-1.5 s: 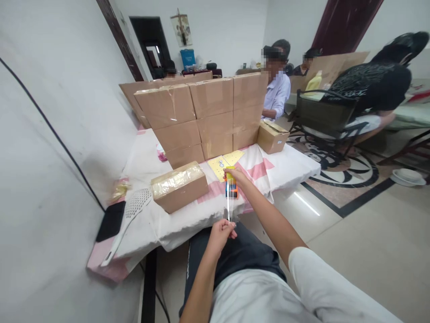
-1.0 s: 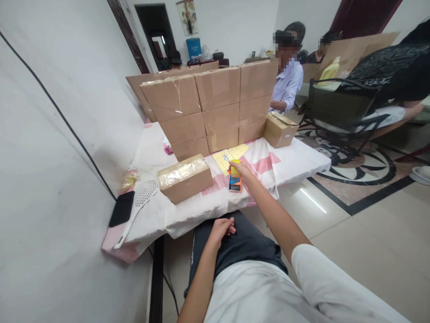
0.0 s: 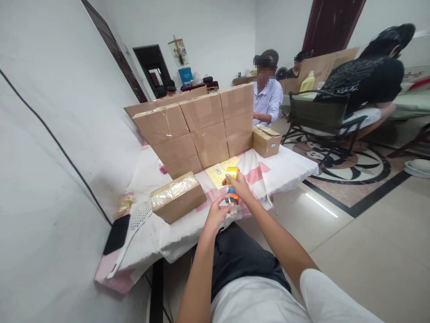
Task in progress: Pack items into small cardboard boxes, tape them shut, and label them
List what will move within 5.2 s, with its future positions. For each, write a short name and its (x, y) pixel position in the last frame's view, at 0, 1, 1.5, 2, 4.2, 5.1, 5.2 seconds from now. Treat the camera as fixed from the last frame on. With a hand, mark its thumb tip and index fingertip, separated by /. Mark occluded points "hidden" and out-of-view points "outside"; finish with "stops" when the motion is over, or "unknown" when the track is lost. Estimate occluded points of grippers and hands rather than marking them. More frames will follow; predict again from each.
orange and blue tape dispenser with yellow roll: (232, 186) (232, 191) (236, 197) (237, 203) (239, 178) stops
strip of clear tape: (229, 205) (227, 228) (229, 232) (229, 233) (195, 225) (174, 212) (172, 210)
left hand: (235, 203)/(230, 197) (233, 214)/(231, 213) (233, 219)/(235, 224) (232, 223)/(236, 227) (198, 219)/(195, 211) (129, 199)/(124, 194) (131, 196)/(130, 193)
right hand: (226, 174)/(227, 178) (228, 175)/(228, 180) (232, 179)/(232, 182) (237, 182)/(236, 189) (233, 181)/(236, 182) (178, 212)/(183, 219) (176, 209)/(182, 215)

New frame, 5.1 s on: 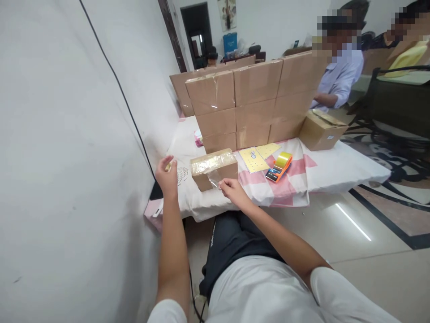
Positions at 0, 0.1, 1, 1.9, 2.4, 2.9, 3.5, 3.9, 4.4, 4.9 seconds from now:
strip of clear tape: (214, 182) (212, 180) (216, 165) (212, 147) (213, 156) (214, 157) (218, 153) (219, 157) (222, 152) (217, 156)
left hand: (178, 160)/(173, 155) (178, 159)/(177, 156) (213, 161)/(218, 158) (211, 162)/(208, 145) (212, 161)/(208, 149) unknown
right hand: (218, 183)/(221, 190) (216, 180)/(220, 187) (215, 164)/(218, 166) (214, 147)/(218, 149) (216, 154)/(219, 153) (217, 154)/(220, 154) (222, 157)/(222, 159) (222, 163)/(221, 166) (221, 161)/(221, 163) (218, 161)/(218, 164)

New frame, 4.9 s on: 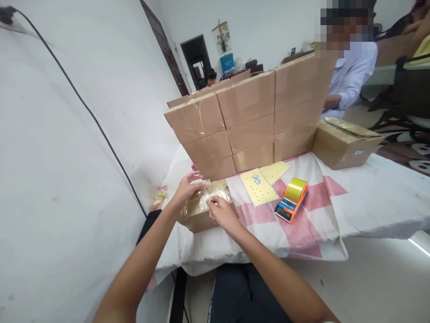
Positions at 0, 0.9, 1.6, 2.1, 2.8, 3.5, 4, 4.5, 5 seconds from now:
small blue-bordered white label: hidden hidden hidden hidden hidden (247, 190) (247, 194) (245, 199) (245, 200)
left hand: (206, 184)/(200, 173) (207, 185)/(207, 181) (214, 200)/(212, 188) (225, 222)/(224, 205) (220, 215)/(219, 198) (224, 207)/(226, 200) (247, 195)/(247, 197) (243, 200)/(244, 198) (246, 203)/(246, 200)
right hand: (206, 200)/(207, 204) (210, 201)/(212, 203) (232, 222)/(223, 226) (260, 227)/(257, 232) (257, 188)/(256, 184) (244, 188)/(247, 189) (249, 191)/(251, 197) (247, 200)/(249, 206) (246, 199)/(248, 206)

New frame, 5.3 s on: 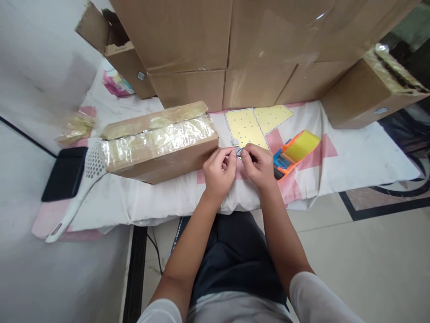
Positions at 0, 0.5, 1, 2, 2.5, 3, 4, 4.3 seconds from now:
small blue-bordered white label: hidden (241, 144) (244, 134) stops
left hand: (235, 152)/(237, 153) (228, 147)/(231, 147) (227, 150)/(233, 149) (232, 153)/(233, 149) (234, 154)/(233, 146) (238, 154)/(237, 144) (235, 152)/(234, 150) (237, 153)/(235, 149)
right hand: (242, 151)/(243, 161) (245, 144)/(245, 156) (247, 131)/(249, 145) (254, 118)/(250, 124) (246, 132)/(240, 131) (245, 146)/(232, 141) (239, 151)/(233, 151) (240, 149)/(238, 151)

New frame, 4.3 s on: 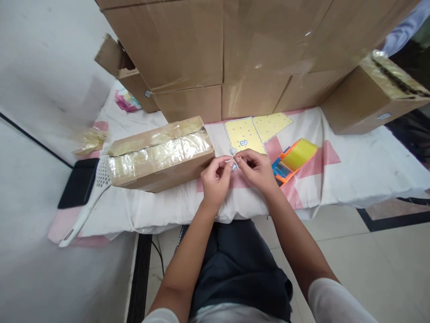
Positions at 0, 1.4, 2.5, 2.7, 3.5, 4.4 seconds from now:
small blue-bordered white label: (233, 164) (237, 163) (235, 164) (238, 166) (243, 172) (235, 163)
left hand: (232, 163)/(231, 160) (233, 164)/(231, 155) (233, 163)/(234, 158) (235, 165)/(237, 160) (240, 172)/(246, 170) (237, 170)/(240, 163)
right hand: (236, 159)/(234, 161) (244, 167)/(245, 170) (246, 174)/(243, 174) (247, 172)/(243, 172) (246, 171)/(242, 172) (245, 160)/(244, 160)

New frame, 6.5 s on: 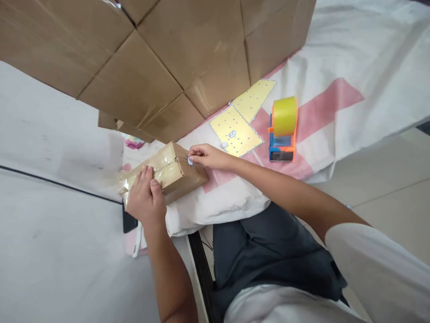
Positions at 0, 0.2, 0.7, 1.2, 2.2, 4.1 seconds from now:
small taped cardboard box: (168, 175) (168, 176) (166, 176) (164, 177) (162, 178) outside
small blue-bordered white label: (190, 161) (191, 161) (191, 161) (191, 163) (190, 162) (362, 8)
left hand: (152, 181)/(151, 166) (153, 182)/(152, 167) (153, 181)/(152, 166) (153, 182)/(152, 167) (154, 187)/(151, 171) (211, 198)/(206, 183)
right hand: (188, 159)/(191, 162) (190, 161)/(192, 162) (191, 161)/(195, 158) (195, 164)/(194, 167) (189, 162)/(182, 140) (330, 82)/(335, 78)

